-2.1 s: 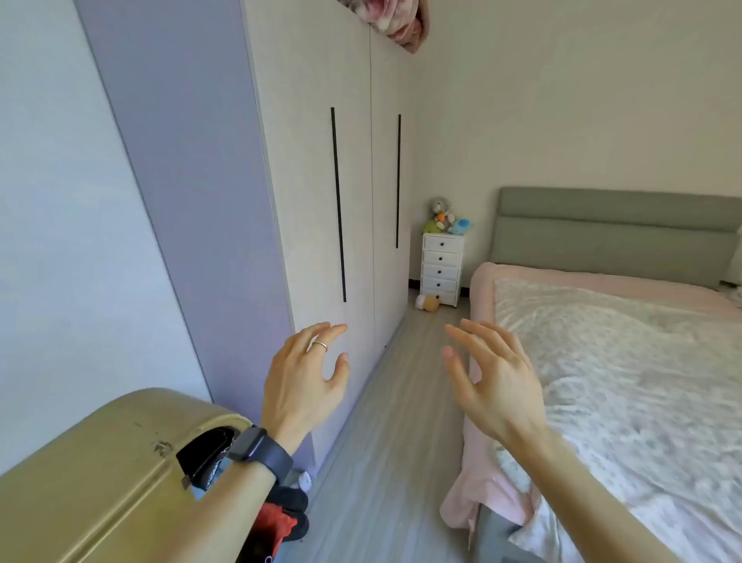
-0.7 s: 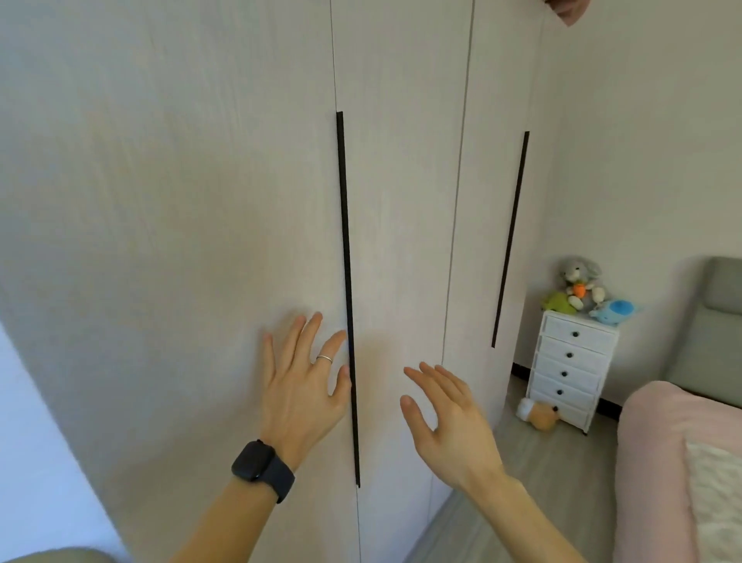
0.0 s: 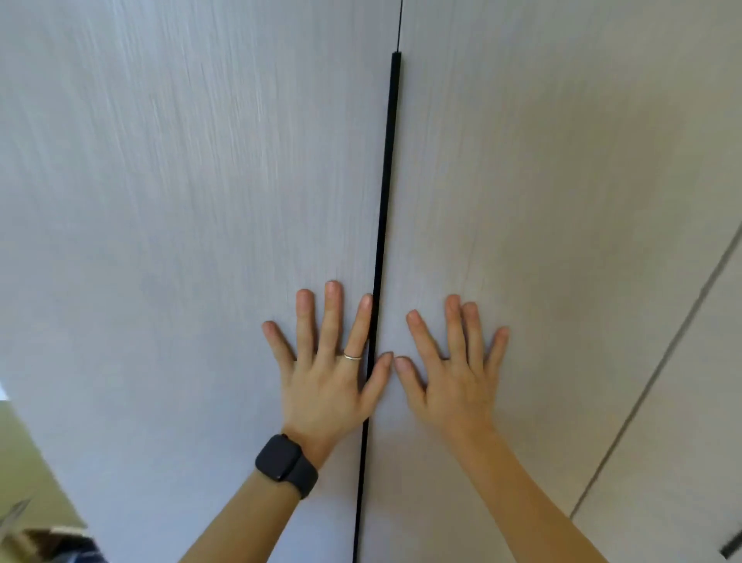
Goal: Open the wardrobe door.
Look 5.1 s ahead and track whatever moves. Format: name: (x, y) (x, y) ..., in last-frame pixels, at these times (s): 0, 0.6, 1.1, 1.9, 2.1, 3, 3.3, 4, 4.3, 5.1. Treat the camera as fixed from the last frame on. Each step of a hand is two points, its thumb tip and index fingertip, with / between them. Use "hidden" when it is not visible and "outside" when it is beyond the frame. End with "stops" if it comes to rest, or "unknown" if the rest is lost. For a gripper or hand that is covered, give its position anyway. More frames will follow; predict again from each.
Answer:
wardrobe door with long black handle: (197, 279) (182, 302) (179, 384) outside outside hidden hidden hidden hidden hidden
plain wardrobe door without handle: (533, 267) (533, 267) (533, 267) (533, 267) (533, 267) (533, 267) (533, 267) (562, 208) (553, 281) outside
left hand: (383, 346)/(359, 293) (376, 363)/(353, 304) (359, 485)/(329, 400) unknown
right hand: (402, 351)/(418, 308) (398, 355)/(414, 313) (405, 489)/(390, 415) unknown

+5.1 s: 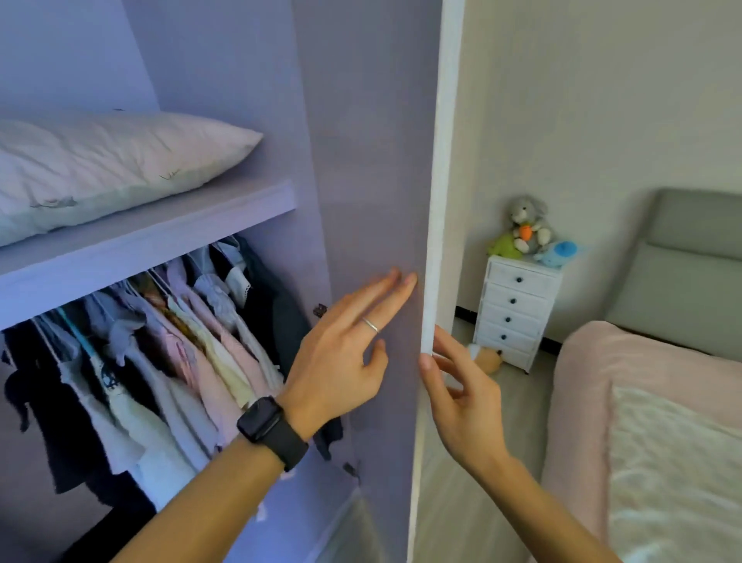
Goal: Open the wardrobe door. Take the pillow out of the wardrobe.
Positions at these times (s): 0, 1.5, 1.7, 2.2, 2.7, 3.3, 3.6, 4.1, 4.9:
plain wardrobe door without handle: (377, 232) (294, 57) stops
pale pink pillow with bow: (99, 168) (99, 168) (99, 168) (5, 122) outside outside outside (42, 224) (106, 233)
left hand: (379, 340)/(405, 274) (89, 267)/(60, 212) (28, 215)/outside (17, 228)/outside outside outside outside outside outside
right hand: (425, 355)/(427, 320) (185, 241)/(175, 214) (135, 198)/(107, 124) (153, 196)/(125, 156) (179, 238)/(146, 197) (166, 397)/(142, 358) (89, 296)/(103, 250) (44, 144)/(94, 123) (123, 209)/(154, 164)

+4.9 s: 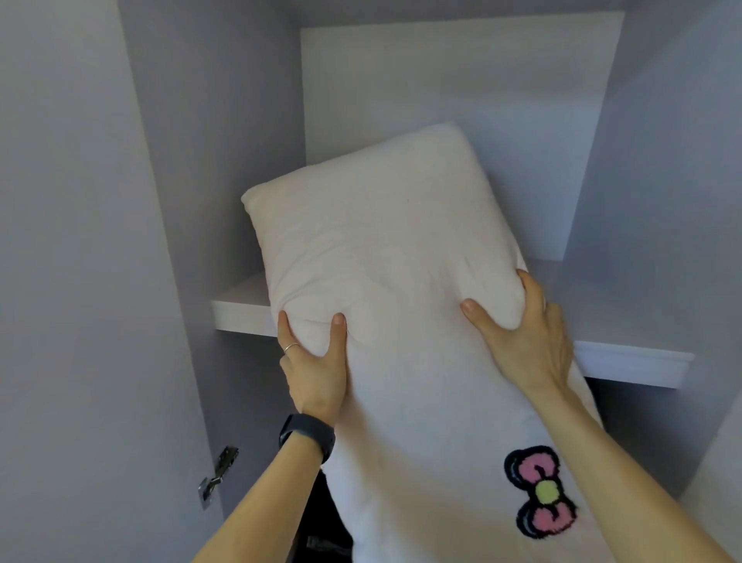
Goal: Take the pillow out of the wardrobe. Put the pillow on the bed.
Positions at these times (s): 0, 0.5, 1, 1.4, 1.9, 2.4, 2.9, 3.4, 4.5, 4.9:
pale pink pillow with bow: (417, 360) (383, 422) outside outside outside hidden hidden hidden hidden hidden
left hand: (340, 315)/(283, 312) (306, 369)/(253, 340) outside outside outside unknown
right hand: (465, 304)/(516, 271) (455, 408)/(511, 378) outside outside outside outside unknown

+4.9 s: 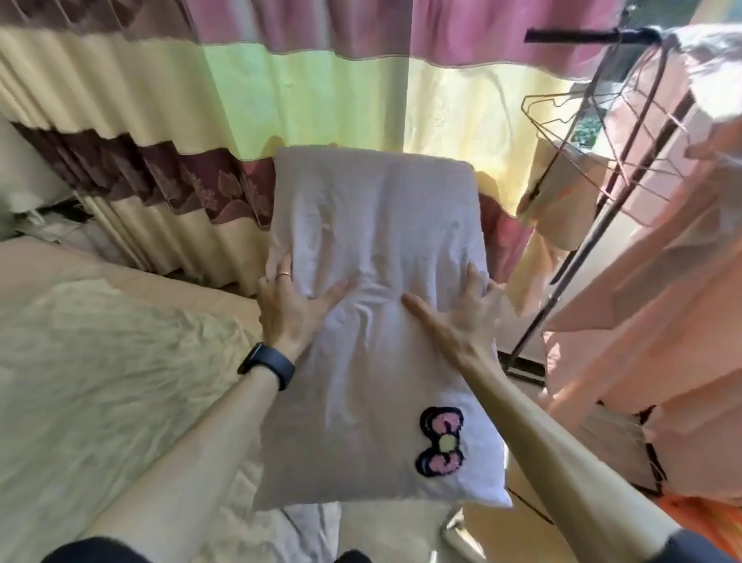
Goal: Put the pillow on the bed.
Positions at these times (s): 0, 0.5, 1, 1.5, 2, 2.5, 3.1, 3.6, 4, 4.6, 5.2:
pale pink pillow with bow: (380, 325) (293, 220) (251, 195) (247, 176) (210, 171) (100, 146) (36, 156) outside outside outside outside
left hand: (350, 280)/(298, 255) (250, 179)/(210, 191) (216, 170)/(169, 190) (215, 170)/(177, 200) (172, 158)/(136, 183) (59, 133)/(11, 158) outside outside outside outside outside
right hand: (407, 293)/(466, 260) (305, 169)/(336, 163) (249, 161)/(271, 149) (233, 161)/(228, 146) (192, 150)/(186, 139) (86, 119)/(88, 105) (14, 155)/(9, 148) outside outside outside outside

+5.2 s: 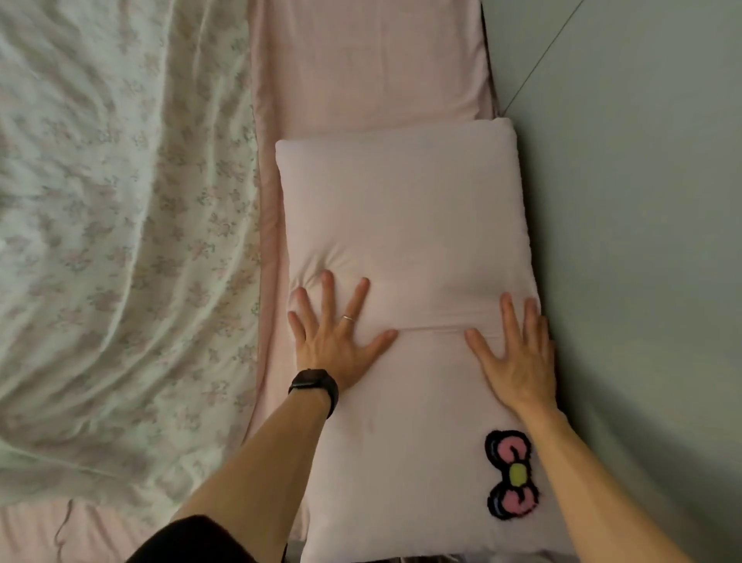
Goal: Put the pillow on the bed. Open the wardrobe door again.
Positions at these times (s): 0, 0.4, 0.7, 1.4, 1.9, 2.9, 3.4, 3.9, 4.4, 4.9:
pale pink pillow with bow: (415, 331) (408, 326) (409, 313) (459, 302) stops
left hand: (390, 327)/(358, 279) (397, 435)/(362, 369) (388, 430)/(349, 369) outside unknown
right hand: (472, 332)/(508, 296) (428, 422)/(481, 374) (413, 413)/(461, 368) outside unknown

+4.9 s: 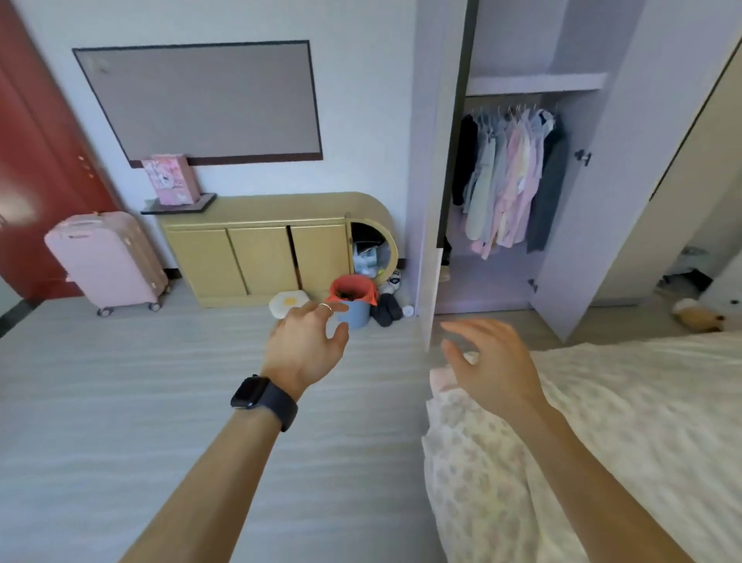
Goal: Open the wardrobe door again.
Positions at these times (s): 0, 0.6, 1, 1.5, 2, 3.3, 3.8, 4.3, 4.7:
left hand: (341, 323)/(341, 309) (428, 218)/(432, 217) (472, 199)/(479, 196) (519, 202)/(528, 204) (612, 188)/(621, 190) outside outside outside/(741, 22) outside
right hand: (451, 344)/(446, 332) (480, 233)/(484, 225) (506, 205)/(511, 200) (538, 207)/(547, 206) (628, 193)/(636, 194) outside outside outside outside

